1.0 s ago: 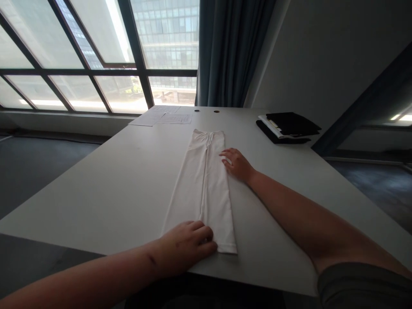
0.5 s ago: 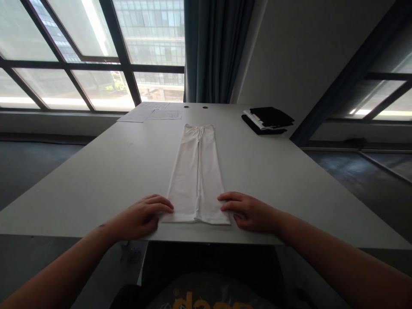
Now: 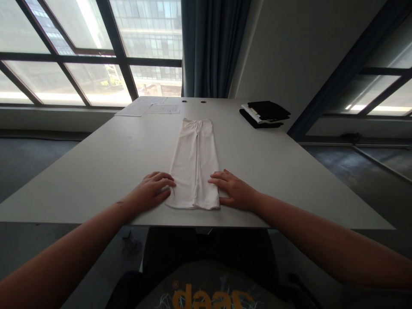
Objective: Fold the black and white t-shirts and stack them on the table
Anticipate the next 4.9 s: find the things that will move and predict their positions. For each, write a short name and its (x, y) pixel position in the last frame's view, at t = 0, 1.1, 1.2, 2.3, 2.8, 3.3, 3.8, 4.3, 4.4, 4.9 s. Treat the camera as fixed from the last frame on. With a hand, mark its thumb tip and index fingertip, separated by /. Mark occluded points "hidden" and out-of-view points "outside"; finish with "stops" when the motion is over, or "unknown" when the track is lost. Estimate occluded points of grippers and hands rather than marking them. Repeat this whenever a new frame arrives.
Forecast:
white t-shirt: (196, 163) (200, 167) (200, 165) (198, 157) (199, 156) (198, 159) (198, 165) (198, 172) (199, 170) (199, 162)
left hand: (169, 191)/(175, 188) (176, 205)/(185, 204) (177, 197)/(181, 197) (185, 173)/(189, 162) (181, 171)/(183, 160) (179, 159)/(181, 151) (187, 137)/(187, 134) (185, 126)/(187, 124) (185, 124)/(188, 120) (180, 125)/(180, 123)
right hand: (216, 199)/(208, 184) (230, 203)/(218, 204) (229, 194)/(224, 197) (212, 182)/(206, 167) (219, 175)/(212, 165) (217, 168)/(213, 159) (210, 138)/(209, 135) (207, 127)/(206, 123) (209, 125)/(207, 121) (212, 128)/(213, 115)

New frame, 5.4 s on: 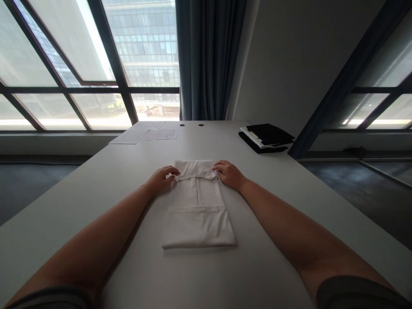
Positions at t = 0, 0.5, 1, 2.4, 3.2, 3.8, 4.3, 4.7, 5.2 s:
white t-shirt: (198, 204) (198, 204) (198, 201) (199, 201) (206, 214) stops
left hand: (174, 175)/(179, 174) (185, 170)/(184, 163) (177, 177)/(178, 168) (167, 218)/(167, 220) (181, 189)/(178, 193) (198, 200)/(197, 187) (203, 212)/(205, 192) (201, 212)/(203, 193) (199, 209)/(199, 192)
right hand: (219, 171)/(211, 172) (208, 171)/(207, 162) (215, 177)/(212, 168) (235, 223)/(229, 225) (223, 188)/(227, 194) (210, 204)/(209, 189) (210, 217)/(207, 192) (208, 219)/(209, 193) unknown

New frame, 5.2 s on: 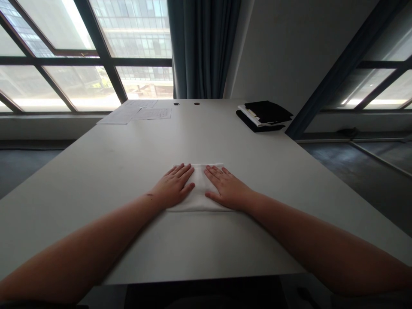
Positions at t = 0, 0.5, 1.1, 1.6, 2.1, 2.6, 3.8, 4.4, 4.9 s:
white t-shirt: (200, 189) (200, 189) (200, 189) (200, 188) (199, 187) (199, 186) (194, 182) (210, 150) (241, 68)
left hand: (194, 185)/(194, 169) (193, 185)/(194, 169) (193, 185)/(194, 169) (193, 185)/(194, 169) (188, 179)/(188, 167) (177, 170)/(178, 162) (172, 159)/(173, 156) (174, 168)/(175, 160) (175, 169)/(176, 163)

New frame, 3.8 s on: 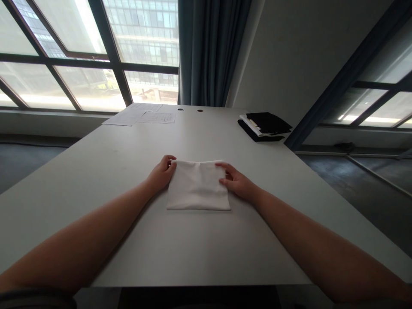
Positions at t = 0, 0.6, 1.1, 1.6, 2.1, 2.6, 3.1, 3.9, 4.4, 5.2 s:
white t-shirt: (199, 185) (216, 157) (245, 81) (273, 118) stops
left hand: (176, 163)/(176, 160) (176, 171)/(178, 164) (177, 173)/(179, 166) (177, 173)/(179, 167) (177, 171)/(179, 167) (182, 175)/(183, 165) (183, 175)/(184, 165) unknown
right hand: (220, 180)/(213, 166) (228, 152)/(214, 141) (257, 79)/(266, 67) (274, 128)/(281, 126) (247, 147)/(248, 141) (204, 183)/(201, 169) unknown

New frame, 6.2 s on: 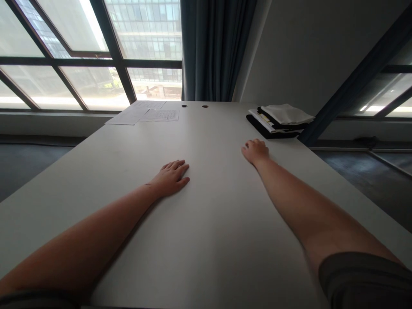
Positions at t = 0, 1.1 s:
white t-shirt: (287, 114) (270, 122)
stack of folded black and white t-shirts: (277, 127) (261, 137)

